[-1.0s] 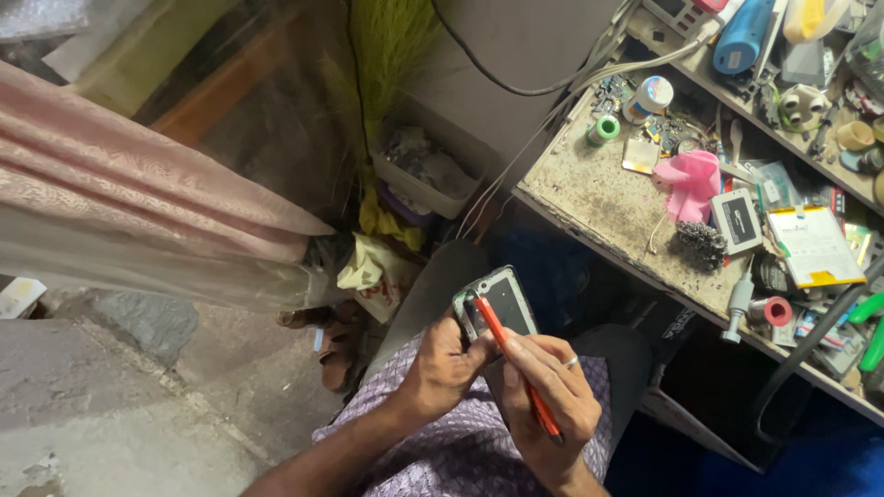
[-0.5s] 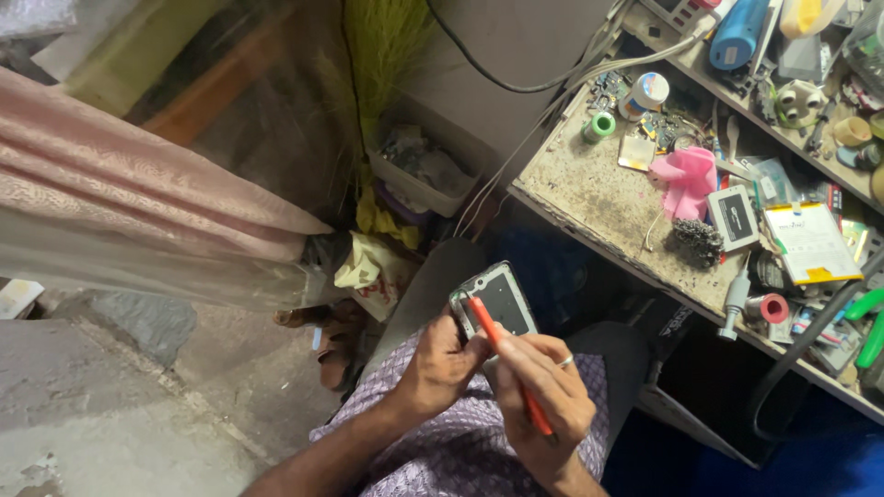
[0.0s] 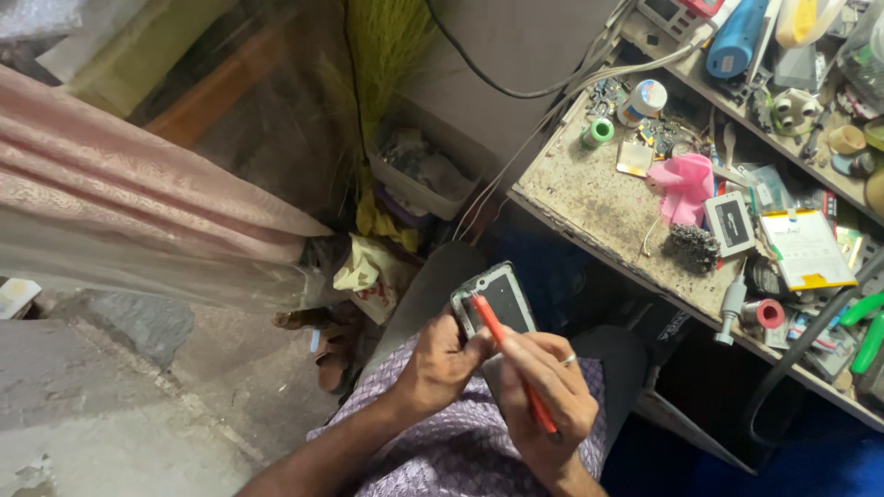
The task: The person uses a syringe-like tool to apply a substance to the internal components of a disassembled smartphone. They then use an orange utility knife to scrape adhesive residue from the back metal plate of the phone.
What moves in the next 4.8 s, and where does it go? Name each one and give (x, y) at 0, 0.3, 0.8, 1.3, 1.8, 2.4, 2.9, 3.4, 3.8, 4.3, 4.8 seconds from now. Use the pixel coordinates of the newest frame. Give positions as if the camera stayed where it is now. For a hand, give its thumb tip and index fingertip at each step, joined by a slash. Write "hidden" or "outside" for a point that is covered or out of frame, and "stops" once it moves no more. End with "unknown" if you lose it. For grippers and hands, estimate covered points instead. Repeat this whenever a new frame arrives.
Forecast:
disassembled smartphone frame: (506, 340) (507, 338) (502, 347) (500, 399) (499, 413) (501, 415) (491, 407) stops
orange utility knife: (517, 366) (514, 358) (510, 365) (553, 316) (552, 335) (556, 337) (563, 338) (525, 395) (567, 399) (546, 400) (542, 404)
left hand: (490, 328)/(490, 316) (495, 326)/(495, 315) (492, 336)/(496, 320) (503, 364)/(512, 331) (484, 331)/(482, 320) (451, 323)/(444, 328) (481, 352)/(488, 324) (476, 363)/(484, 325) (477, 366)/(482, 327) (474, 366)/(482, 328) (469, 365)/(476, 328)
right hand: (493, 363)/(500, 340) (505, 354)/(509, 333) (505, 362)/(504, 344) (537, 322)/(537, 296) (528, 335)/(529, 316) (531, 336)/(533, 317) (543, 345)/(552, 318) (511, 392)/(513, 364) (555, 390)/(551, 370) (537, 389)/(539, 369) (535, 395)/(539, 374)

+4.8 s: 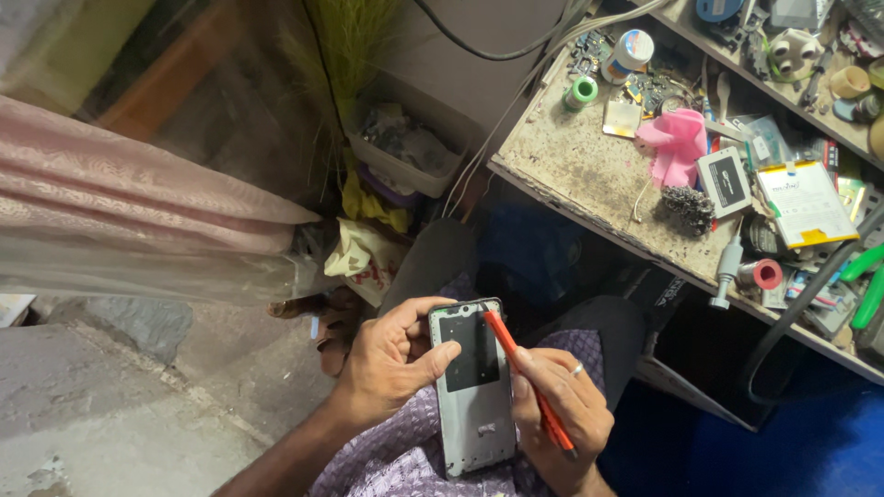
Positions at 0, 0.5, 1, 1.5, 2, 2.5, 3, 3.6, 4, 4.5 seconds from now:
disassembled smartphone frame: (474, 385) (474, 386) (474, 388) (474, 386) (471, 386) (472, 382) (472, 381) (490, 335) stops
orange utility knife: (529, 382) (529, 384) (528, 382) (528, 385) (520, 385) (552, 362) (519, 378) (530, 360) (503, 358) (529, 366)
left hand: (453, 347)/(460, 309) (453, 348)/(458, 310) (453, 349)/(459, 311) (454, 349)/(460, 309) (452, 349)/(457, 310) (450, 343)/(453, 307) (450, 343)/(448, 309) (459, 339)/(453, 271) (464, 341)/(455, 276) (459, 339)/(446, 285)
right hand: (522, 374)/(525, 352) (514, 374)/(520, 350) (514, 369)/(517, 345) (517, 373)/(520, 352) (508, 374)/(511, 351) (550, 361)/(548, 334) (509, 363)/(511, 339) (517, 355)/(521, 332) (486, 356)/(490, 328) (519, 355)/(517, 334)

